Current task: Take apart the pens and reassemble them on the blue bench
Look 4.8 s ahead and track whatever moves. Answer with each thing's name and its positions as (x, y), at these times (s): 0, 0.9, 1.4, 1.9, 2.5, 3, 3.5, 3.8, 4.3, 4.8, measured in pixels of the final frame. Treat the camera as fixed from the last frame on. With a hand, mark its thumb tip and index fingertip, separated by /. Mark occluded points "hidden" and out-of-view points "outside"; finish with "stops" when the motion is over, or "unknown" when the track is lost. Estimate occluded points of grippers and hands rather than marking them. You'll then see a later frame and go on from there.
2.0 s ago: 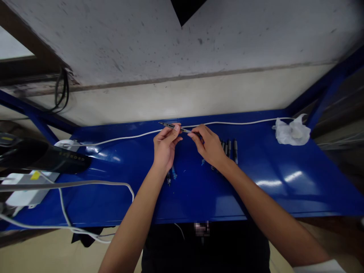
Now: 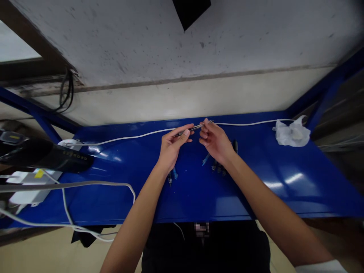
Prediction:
black retractable pen: (195, 128) (223, 135) (225, 134) (252, 144) (247, 156) (235, 157) (236, 155) (230, 151) stops
black retractable pen: hidden (166, 177) (166, 177) (166, 177) (144, 180) (141, 212) (216, 151) (220, 161) (184, 127) (179, 123)
left hand: (190, 131)/(193, 126) (169, 121)/(175, 130) (177, 125)/(180, 130) (163, 163)/(157, 154) (159, 164)/(160, 155) (164, 172)/(168, 159) (203, 148)/(205, 147) (205, 157)/(208, 158) (199, 130)/(198, 133) (190, 127)/(195, 118)
right hand: (205, 119)/(207, 126) (234, 117)/(235, 132) (240, 111)/(236, 130) (257, 148)/(247, 140) (240, 162)/(239, 152) (233, 166)/(234, 151) (232, 165)/(233, 149) (229, 167)/(228, 150) (227, 160)/(225, 148) (190, 127)/(186, 131)

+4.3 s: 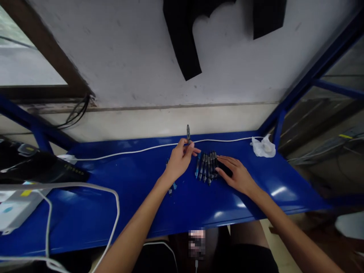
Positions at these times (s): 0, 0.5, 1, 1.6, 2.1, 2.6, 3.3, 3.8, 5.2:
black retractable pen: (188, 138) (185, 136) (194, 135) (184, 141) (184, 144) (186, 143) (185, 143) (185, 142) (175, 140)
left hand: (195, 143)/(193, 146) (188, 141)/(191, 134) (185, 141)/(187, 134) (174, 136)/(180, 133) (176, 136)/(177, 140) (178, 137)/(180, 136) (181, 139)/(179, 144) (182, 140)/(181, 141) (165, 134)/(168, 136)
right hand: (218, 169)/(215, 159) (187, 141)/(183, 145) (188, 147)/(185, 148) (185, 148)/(186, 151) (183, 150)/(185, 152) (186, 148)/(186, 150) (185, 149)/(184, 150) (187, 147)/(185, 147) (188, 147)/(185, 146)

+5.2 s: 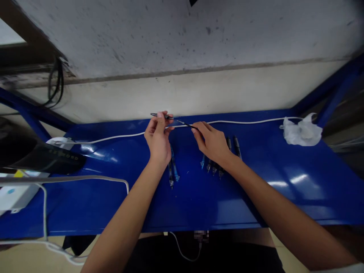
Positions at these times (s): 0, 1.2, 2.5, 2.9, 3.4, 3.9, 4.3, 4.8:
black retractable pen: (171, 119) (184, 123) (177, 122) (181, 123) (186, 125) (190, 128) stops
left hand: (162, 111)/(168, 116) (191, 123)/(187, 119) (182, 120)/(178, 116) (188, 122)/(185, 120) (194, 126)/(190, 122) (197, 129)/(194, 125) stops

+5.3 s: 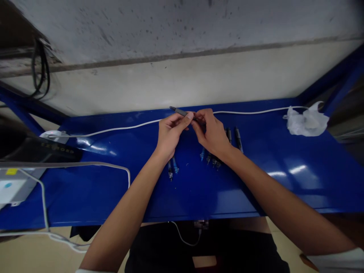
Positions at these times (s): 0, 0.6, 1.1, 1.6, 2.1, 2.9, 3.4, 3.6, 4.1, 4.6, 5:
left hand: (194, 115)/(195, 119) (193, 114)/(194, 117) (192, 114)/(195, 114) (191, 113)/(193, 113) (190, 112)/(193, 114) (189, 112)/(193, 114) (189, 113)/(193, 114) (190, 112)/(193, 114) (189, 112)/(193, 114) (188, 111)/(193, 114) (187, 109)/(192, 111)
right hand: (193, 123)/(194, 118) (192, 123)/(193, 119) (192, 122)/(192, 120) (192, 122)/(192, 118) (193, 122)/(191, 122) (192, 122)/(191, 119) (193, 122)/(191, 123) (192, 123)/(192, 119) (194, 122)/(190, 122) (193, 119)/(193, 128) (201, 108)/(205, 115)

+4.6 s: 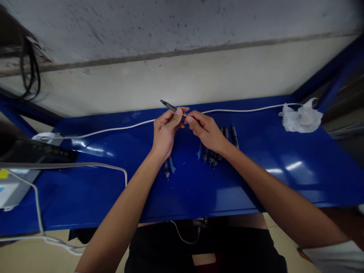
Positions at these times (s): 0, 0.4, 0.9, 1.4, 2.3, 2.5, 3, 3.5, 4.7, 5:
black retractable pen: (178, 111) (186, 110) (216, 117) (217, 119) (212, 122) (221, 101) (245, 137) (240, 142) (233, 137) (233, 137)
black retractable pen: (167, 169) (167, 169) (167, 169) (167, 169) (167, 169) (167, 169) (167, 169) (167, 169) (157, 155) (165, 157)
left hand: (182, 109)/(188, 112) (181, 107)/(186, 109) (162, 100)/(175, 108) (163, 100)/(176, 109) (172, 103)/(176, 113) (170, 105)/(174, 111) (173, 110)/(175, 113) (159, 137)/(157, 138) (159, 142)/(157, 134) (161, 145)/(160, 141)
right hand: (187, 118)/(188, 127) (195, 105)/(200, 113) (224, 87)/(221, 110) (232, 88)/(227, 113) (222, 86)/(223, 112) (248, 83)/(221, 105) (238, 154)/(240, 135) (234, 156)/(241, 136) (233, 161)/(232, 143) (234, 160)/(232, 145)

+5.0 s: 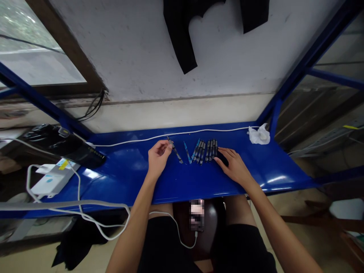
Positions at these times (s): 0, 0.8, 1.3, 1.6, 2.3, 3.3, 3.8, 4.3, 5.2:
black retractable pen: (175, 151) (186, 137) (178, 130) (181, 131) (182, 133) stops
left hand: (173, 145)/(171, 145) (181, 132)/(179, 133) (179, 131)/(175, 128) (180, 131)/(179, 128) (180, 131)/(181, 131) (184, 134)/(181, 129) (184, 134)/(182, 130) (184, 133)/(182, 133) (184, 133)/(181, 133)
right hand: (216, 159)/(215, 151) (212, 144)/(211, 140) (182, 138)/(182, 138) (185, 138)/(184, 138) (184, 139)/(184, 141) (184, 140)/(185, 142) (184, 139)/(186, 142) (185, 138)/(187, 141) (186, 138)/(185, 138)

